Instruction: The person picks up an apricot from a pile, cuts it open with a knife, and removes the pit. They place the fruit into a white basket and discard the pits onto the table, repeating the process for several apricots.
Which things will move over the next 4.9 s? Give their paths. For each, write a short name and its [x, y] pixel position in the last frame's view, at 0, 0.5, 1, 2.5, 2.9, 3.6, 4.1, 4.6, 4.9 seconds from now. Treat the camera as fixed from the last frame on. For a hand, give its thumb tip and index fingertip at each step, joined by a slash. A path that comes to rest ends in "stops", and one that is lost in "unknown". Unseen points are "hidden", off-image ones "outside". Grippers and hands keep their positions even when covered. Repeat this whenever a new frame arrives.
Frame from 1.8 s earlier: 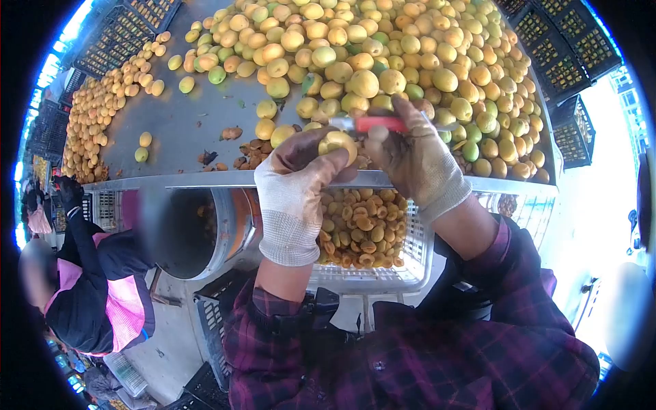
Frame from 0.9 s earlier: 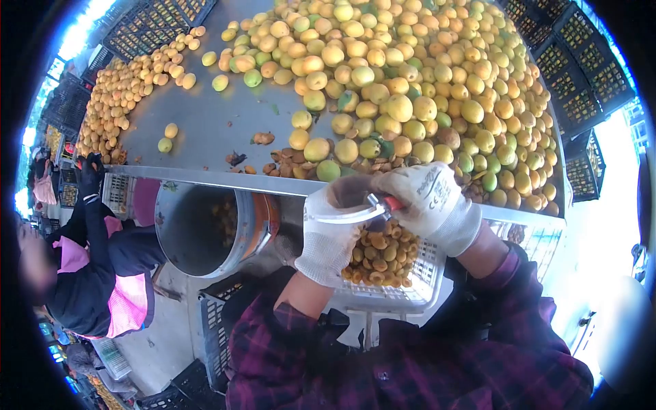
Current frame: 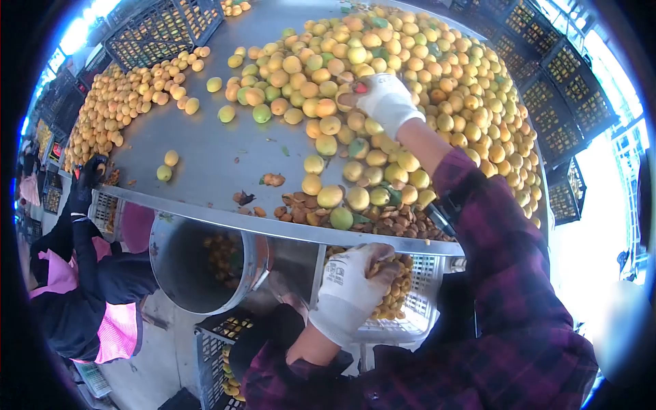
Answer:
red-handled curved knife: [358, 88] [397, 125] [439, 223] [397, 243] [398, 239] [407, 246] [483, 240] [457, 204] [455, 234]
yellow apricot: [345, 100] [362, 138] [383, 237] [372, 230] [379, 227] [400, 232] [394, 226] [403, 242] [390, 239]
left hand: [392, 268]/[385, 246] [374, 223]/[333, 176] [374, 234]/[377, 215] [389, 234]/[375, 229] [391, 225]/[381, 224] [403, 242]/[404, 240] [395, 240]/[391, 212] [405, 250]/[412, 205] [390, 249]/[399, 200]
right hand: [344, 104]/[365, 92] [389, 128]/[367, 158] [428, 239]/[418, 237] [391, 258]/[386, 242] [385, 255]/[386, 239] [424, 262]/[401, 287] [472, 265]/[454, 258] [483, 212]/[423, 212] [455, 252]/[429, 253]

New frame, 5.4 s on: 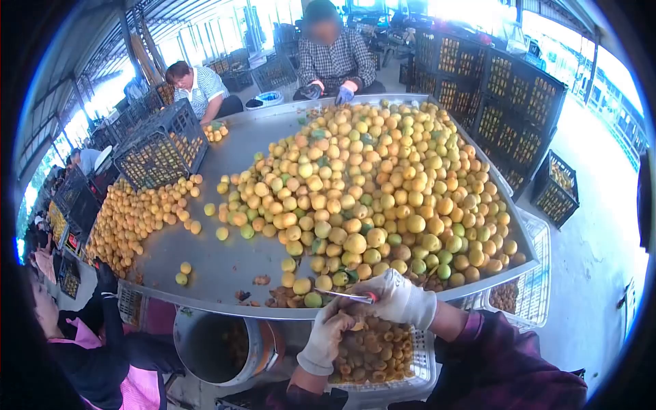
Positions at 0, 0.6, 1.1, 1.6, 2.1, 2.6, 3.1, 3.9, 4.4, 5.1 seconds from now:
red-handled curved knife: [361, 298] [419, 239] [398, 264] [395, 270] [368, 280] [338, 301] [351, 284] [366, 223] [363, 280] [362, 296]
yellow apricot: [346, 313] [332, 297] [331, 293] [327, 295] [327, 302] [336, 309] [344, 316] hidden hidden hidden
orange-yellow apricot: hidden hidden hidden hidden hidden hidden hidden [347, 243] [337, 298] [323, 298]
left hand: [349, 319]/[358, 301] [340, 307]/[335, 277] [345, 302]/[332, 276] [335, 303]/[327, 281] [305, 288]/[320, 283] [313, 291]/[322, 285] [332, 302]/[335, 291] [341, 291]/[337, 274] [353, 307]/[336, 277] [326, 313]/[306, 273]
right hand: [352, 313]/[346, 297] [413, 224]/[405, 249] [372, 264]/[367, 264] [363, 272]/[360, 269] [364, 264]/[354, 270] [342, 305]/[333, 291] [354, 283]/[364, 280] [361, 247]/[353, 243] [343, 305]/[339, 289] [353, 309]/[362, 296]

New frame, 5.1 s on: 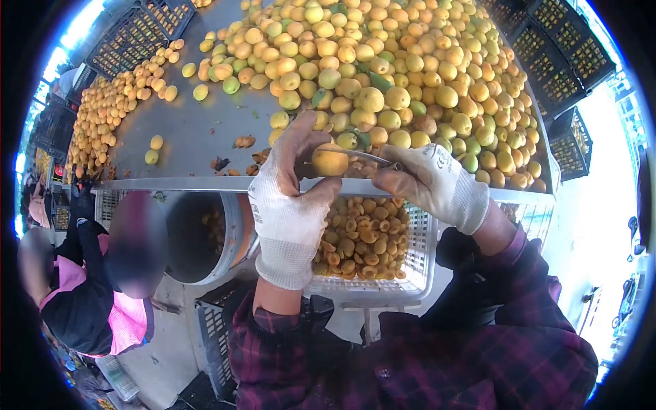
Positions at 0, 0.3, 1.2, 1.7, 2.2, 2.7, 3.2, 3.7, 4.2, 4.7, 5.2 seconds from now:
red-handled curved knife: [391, 165] [391, 174] [368, 176] [353, 163] [346, 178] [401, 124] [414, 116] [411, 136] [484, 130] [444, 185] [447, 130]
orange-yellow apricot: [330, 161] [328, 168] [333, 160] [340, 148] [322, 174] [314, 155] [337, 176] [376, 163] [367, 161] [354, 161] [362, 177]
left hand: [332, 184]/[308, 119] [330, 191]/[312, 128] [342, 175]/[320, 130] [346, 150]/[338, 138] [346, 161]/[336, 164] [333, 143]/[312, 133] [356, 178]/[357, 140] [386, 177]/[371, 142] [374, 163]/[361, 143] [359, 168]/[346, 147] [368, 188]/[361, 165]
right hand: [378, 182]/[387, 166] [381, 192]/[387, 164] [352, 194]/[348, 179] [347, 193]/[351, 157] [340, 203]/[335, 199] [384, 158]/[374, 161] [418, 124]/[399, 151] [386, 146]/[379, 156] [482, 122]/[423, 109] [395, 183]/[393, 161] [406, 149]/[397, 135]

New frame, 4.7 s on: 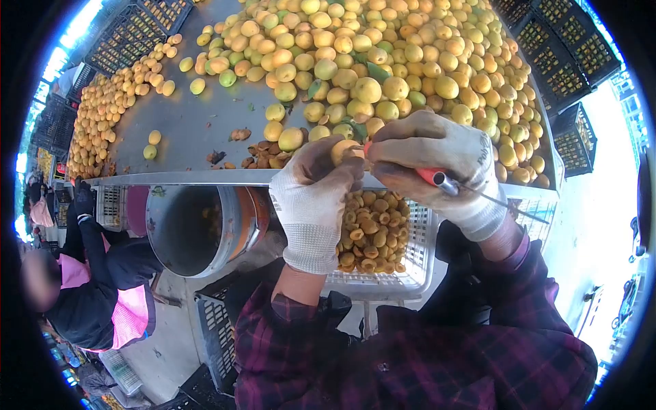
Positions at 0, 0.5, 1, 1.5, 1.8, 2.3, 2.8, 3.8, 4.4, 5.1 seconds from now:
red-handled curved knife: [439, 179] [444, 121] [423, 104] [315, 82] [268, 103] [324, 125] [368, 152] [349, 160] [329, 169] [331, 160]
orange-yellow apricot: [346, 154] [354, 169] [349, 157] hidden hidden hidden hidden hidden hidden hidden
greenish-yellow apricot: hidden hidden hidden hidden [266, 117] [288, 149] [307, 163] [323, 151] [303, 156] [304, 145]
left hand: [350, 161]/[338, 139] [360, 181]/[354, 157] [330, 143]/[336, 140] [371, 200]/[359, 182] [333, 202]/[326, 184] [290, 159]/[269, 120] [304, 181]/[295, 117] [314, 148]/[311, 123] [298, 145]/[315, 140] [286, 137]/[321, 140]
right hand: [386, 177]/[383, 153] [400, 140]/[390, 126] [423, 77]/[398, 84] [295, 99]/[314, 96] [260, 118]/[285, 106] [302, 171]/[298, 122] [362, 172]/[372, 185] [342, 177]/[335, 166] [319, 191]/[322, 157] [326, 183]/[319, 154]

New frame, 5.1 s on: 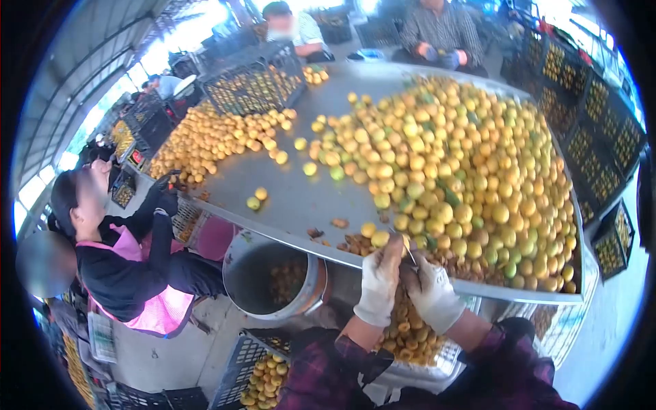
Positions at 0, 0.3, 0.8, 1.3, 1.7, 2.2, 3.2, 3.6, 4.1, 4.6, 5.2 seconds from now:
red-handled curved knife: [413, 259] [408, 253] [448, 272] [459, 254] [450, 275] [462, 266] [451, 266] [492, 228] [477, 260] [470, 248] [448, 257]
greenish-yellow apricot: [401, 246] [397, 246] [391, 246] [434, 270] [427, 282] [421, 276] [424, 268] [420, 253] [408, 253] [408, 260] [408, 260]
left hand: [394, 239]/[410, 245] [409, 254]/[409, 258] [394, 247]/[395, 231] [437, 285]/[440, 244] [427, 294]/[436, 258] [423, 278]/[430, 255] [430, 280]/[431, 250] [427, 261]/[424, 235] [414, 261]/[410, 234] [417, 267]/[413, 242] [415, 262]/[414, 246]
right hand: [406, 274]/[406, 254] [405, 279]/[408, 260] [430, 284]/[429, 286] [440, 272]/[436, 270] [435, 285]/[431, 272] [447, 273]/[441, 277] [440, 268]/[437, 254] [488, 207]/[467, 216] [439, 253]/[439, 246] [451, 242]/[441, 246] [450, 237]/[438, 246]

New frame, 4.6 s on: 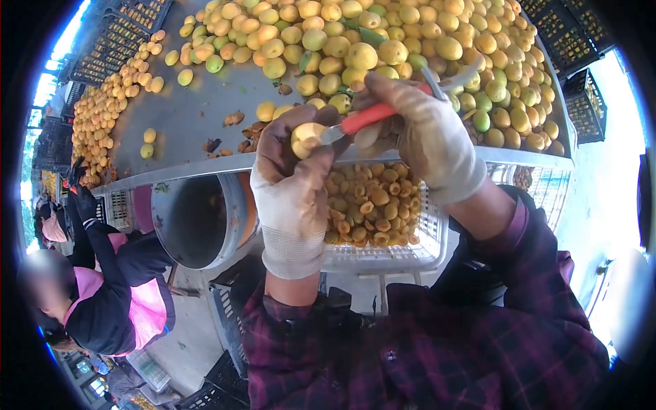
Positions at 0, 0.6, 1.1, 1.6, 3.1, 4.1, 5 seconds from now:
red-handled curved knife: [415, 94] [385, 116] [434, 64] [393, 71] [364, 139] [371, 162] [312, 149]
greenish-yellow apricot: [310, 140] [315, 139] [322, 156] hidden hidden hidden hidden
pale yellow-green apricot: hidden hidden hidden hidden [296, 148] [307, 178] [284, 136]
left hand: [328, 148]/[310, 110] [327, 138]/[317, 114] [321, 125]/[315, 122] [380, 185]/[377, 180] [313, 163]/[288, 120] [306, 202]/[309, 150] [273, 126]/[294, 120]
right hand: [376, 91]/[362, 102] [378, 85]/[365, 103] [385, 46]/[377, 67] [359, 80]/[360, 89] [358, 152]/[355, 136] [367, 185]/[364, 168] [291, 176]/[295, 159]

